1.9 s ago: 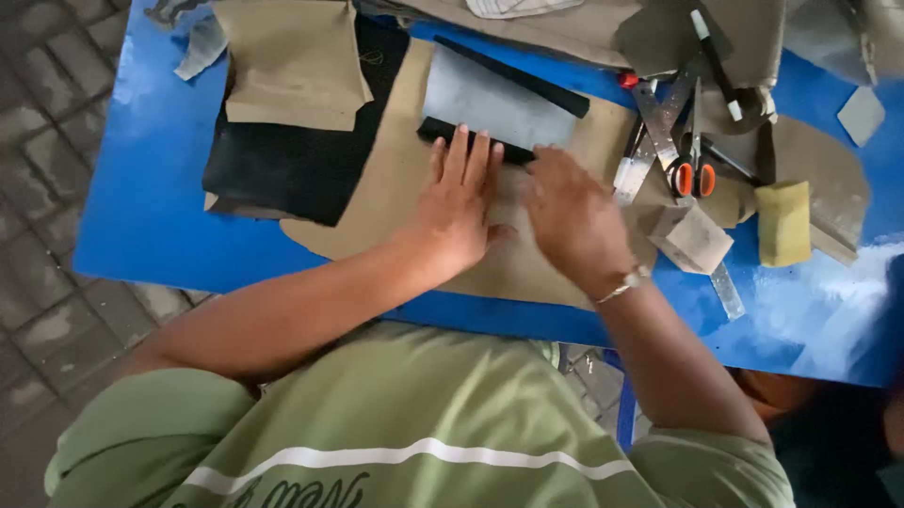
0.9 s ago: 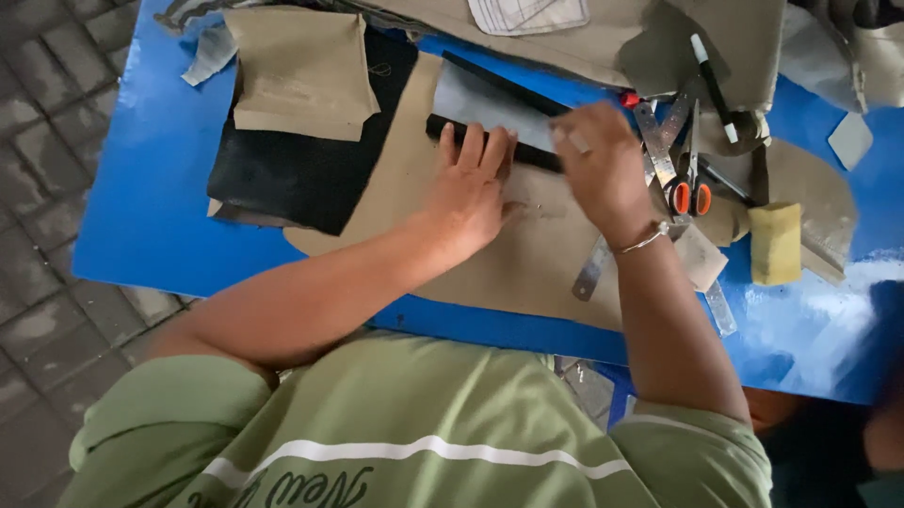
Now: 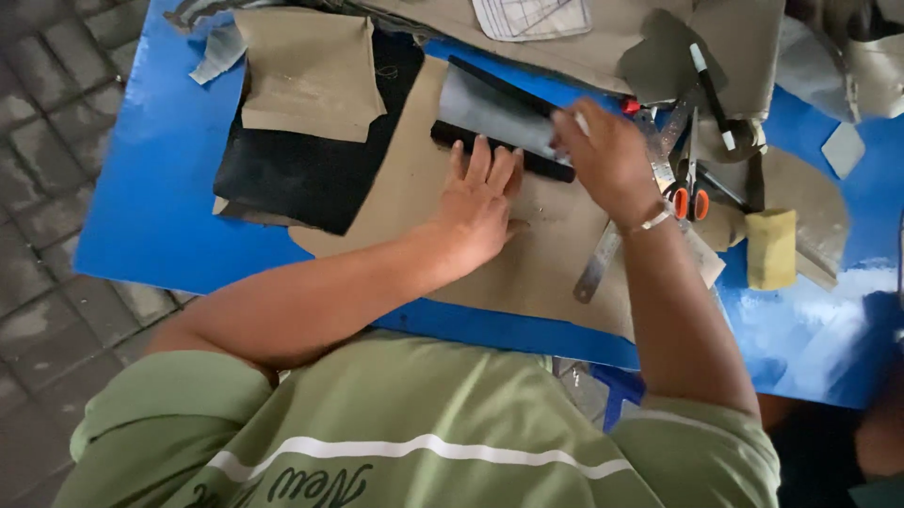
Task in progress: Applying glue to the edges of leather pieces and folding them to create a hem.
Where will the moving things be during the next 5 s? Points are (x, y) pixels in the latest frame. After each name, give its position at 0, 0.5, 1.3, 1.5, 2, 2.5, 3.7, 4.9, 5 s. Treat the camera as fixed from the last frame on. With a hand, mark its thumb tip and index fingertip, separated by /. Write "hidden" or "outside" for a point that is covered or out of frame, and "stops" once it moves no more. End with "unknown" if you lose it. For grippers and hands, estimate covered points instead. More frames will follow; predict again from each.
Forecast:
black leather piece with grey backing: (508, 121) (512, 127) (521, 135) (514, 144) (512, 150) (498, 154) (517, 145) (517, 142) (508, 137)
small white glue tube: (579, 124) (475, 79) (544, 170) (546, 184) (555, 152) (509, 118) (611, 149) (571, 118) (522, 96)
left hand: (525, 228)/(519, 151) (526, 222)/(518, 159) (513, 169)/(508, 166) (514, 201)/(516, 184) (518, 235)/(516, 183) (514, 239)/(521, 173) (522, 228)/(529, 157) (522, 226)/(530, 152) (518, 219)/(532, 154)
right hand: (559, 115)/(558, 135) (449, 74)/(453, 85) (560, 179)/(564, 176) (555, 198)/(562, 190) (520, 165)/(538, 153) (480, 147)/(488, 131) (587, 146)/(591, 152) (546, 126)/(551, 126) (501, 107)/(503, 108)

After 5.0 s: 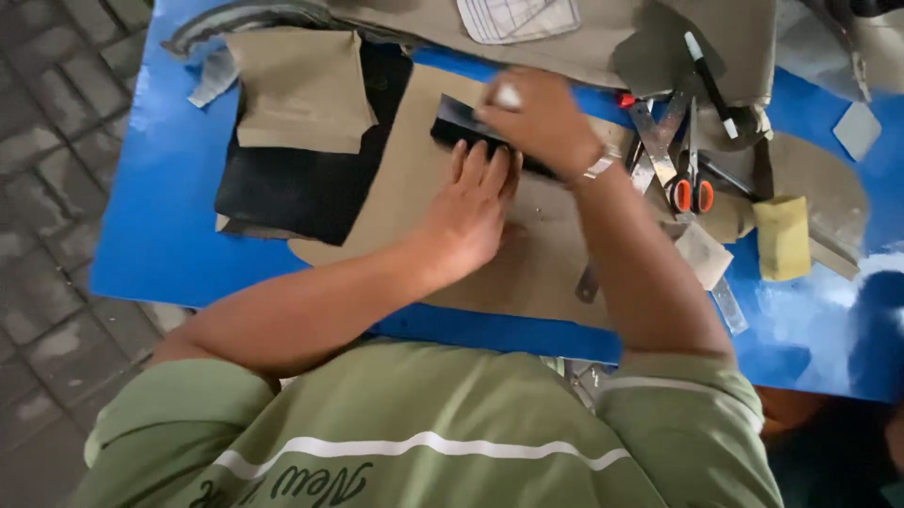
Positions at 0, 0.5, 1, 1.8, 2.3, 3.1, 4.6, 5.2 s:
black leather piece with grey backing: (494, 140) (506, 140) (498, 129) (531, 118) (508, 124) (495, 178) (536, 116) (512, 129)
small white glue tube: (504, 97) (595, 131) (477, 76) (560, 137) (558, 148) (556, 171) (553, 200) (578, 147)
left hand: (510, 220)/(518, 155) (523, 225)/(513, 145) (496, 202)/(518, 146) (516, 138)/(526, 108) (514, 135)/(519, 120) (504, 179)/(540, 169) (493, 174)/(475, 176) (438, 178)/(461, 141)
right hand: (484, 110)/(487, 111) (571, 139)/(575, 142) (454, 92)/(457, 94) (558, 150)/(564, 128) (508, 181)/(533, 166) (541, 186)/(539, 149) (549, 205)/(560, 196) (556, 138)/(555, 143)

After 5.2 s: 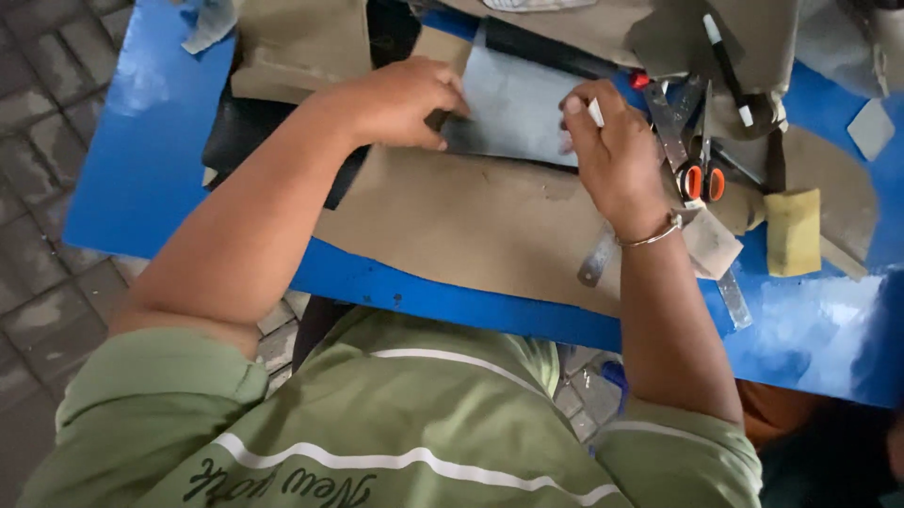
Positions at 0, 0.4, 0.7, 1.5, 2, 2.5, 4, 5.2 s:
small white glue tube: (593, 113) (474, 128) (488, 119) (551, 128) (580, 142) (601, 146) (469, 139) (538, 137)
left hand: (442, 147)/(467, 109) (440, 143)/(457, 127) (444, 146)/(467, 113) (432, 147)/(466, 103) (433, 144)/(465, 101) (432, 146)/(463, 106) (430, 140)/(461, 131) (425, 138)/(456, 139)
right hand: (571, 100)/(569, 109) (459, 139)/(460, 121) (472, 137)/(475, 125) (534, 150)/(536, 144) (565, 162)/(561, 158) (589, 172)/(581, 174) (451, 150)/(458, 132) (526, 153)/(521, 147)

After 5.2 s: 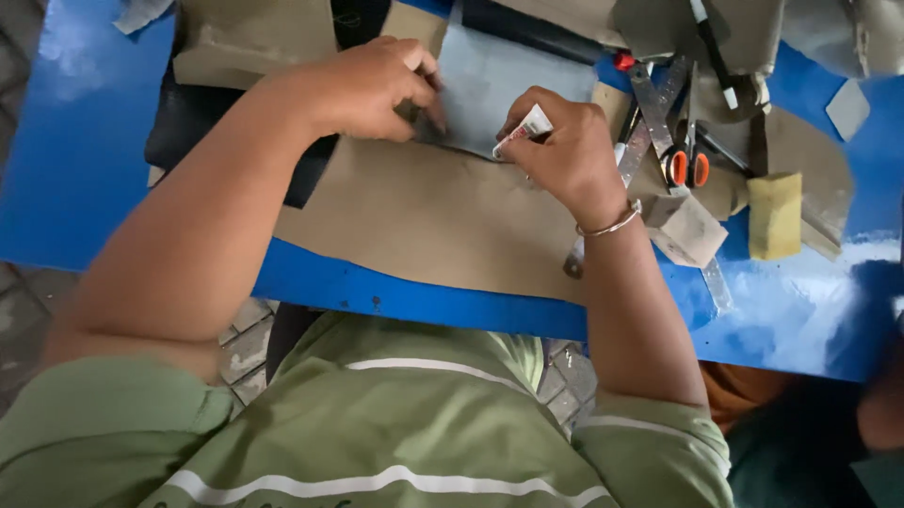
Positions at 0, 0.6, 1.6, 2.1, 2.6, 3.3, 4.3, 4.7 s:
small white glue tube: (527, 128) (568, 130) (567, 126) (517, 124) (497, 119) (528, 124) (552, 136) (441, 113)
left hand: (404, 129)/(438, 130) (409, 131)/(437, 132) (406, 124)/(439, 144) (401, 131)/(432, 121) (405, 134)/(444, 111) (407, 132)/(445, 99) (410, 131)/(440, 132) (412, 132)/(427, 115)
right hand: (514, 146)/(509, 140) (555, 153)/(550, 146) (548, 154)/(545, 145) (500, 145)/(497, 133) (474, 135)/(479, 122) (507, 139)/(508, 128) (532, 153)/(535, 137) (436, 126)/(431, 117)

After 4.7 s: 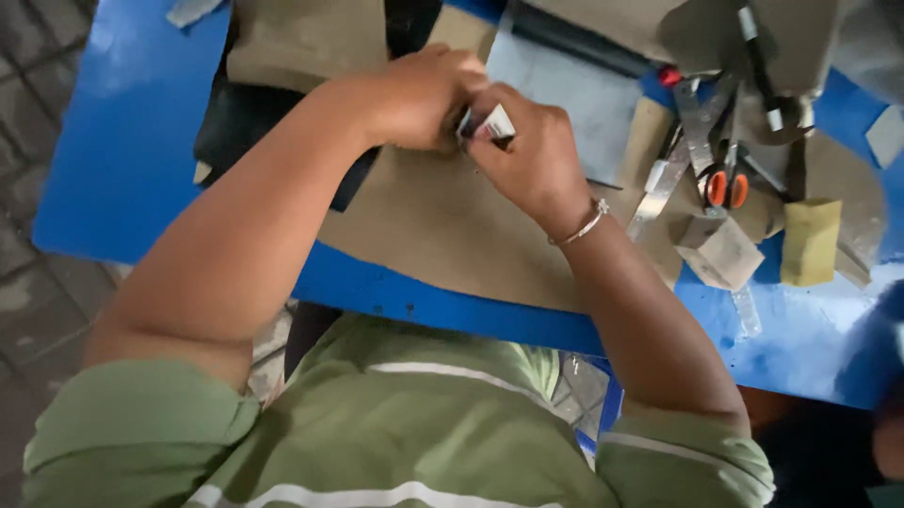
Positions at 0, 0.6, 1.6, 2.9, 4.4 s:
small white glue tube: (492, 126) (559, 141) (621, 152) (511, 155) (610, 154)
left hand: (455, 139)/(470, 123) (446, 141)/(488, 111) (440, 135)/(488, 132) (452, 145)/(493, 116) (448, 141)/(494, 114)
right hand: (485, 138)/(481, 129) (539, 154)/(539, 148) (595, 172)/(601, 163) (491, 164)/(501, 147) (595, 167)/(583, 160)

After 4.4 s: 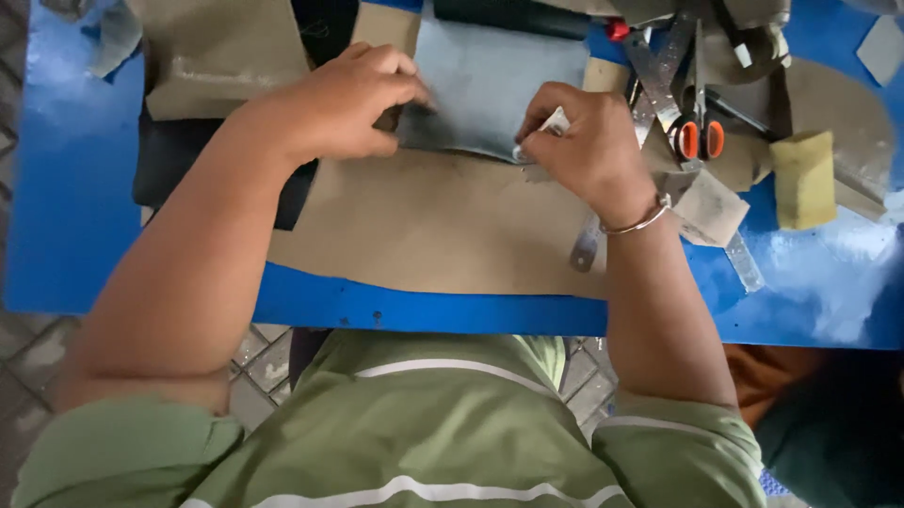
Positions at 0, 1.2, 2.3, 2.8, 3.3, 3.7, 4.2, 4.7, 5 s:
small white glue tube: (551, 127) (523, 123) (421, 124) (446, 118) (480, 116) (491, 121) (541, 118) (572, 114) (584, 117)
left hand: (385, 143)/(429, 106) (386, 145)/(407, 132) (398, 143)/(404, 132) (404, 140)/(431, 117) (396, 138)/(420, 121) (390, 142)/(416, 156) (389, 142)/(415, 151) stops
right hand: (538, 142)/(524, 138) (501, 136)/(497, 134) (407, 142)/(398, 130) (440, 133)/(429, 131) (447, 122)/(448, 117) (489, 133)/(478, 126) (535, 136)/(524, 130) (571, 135)/(557, 129) (577, 143)/(565, 136)

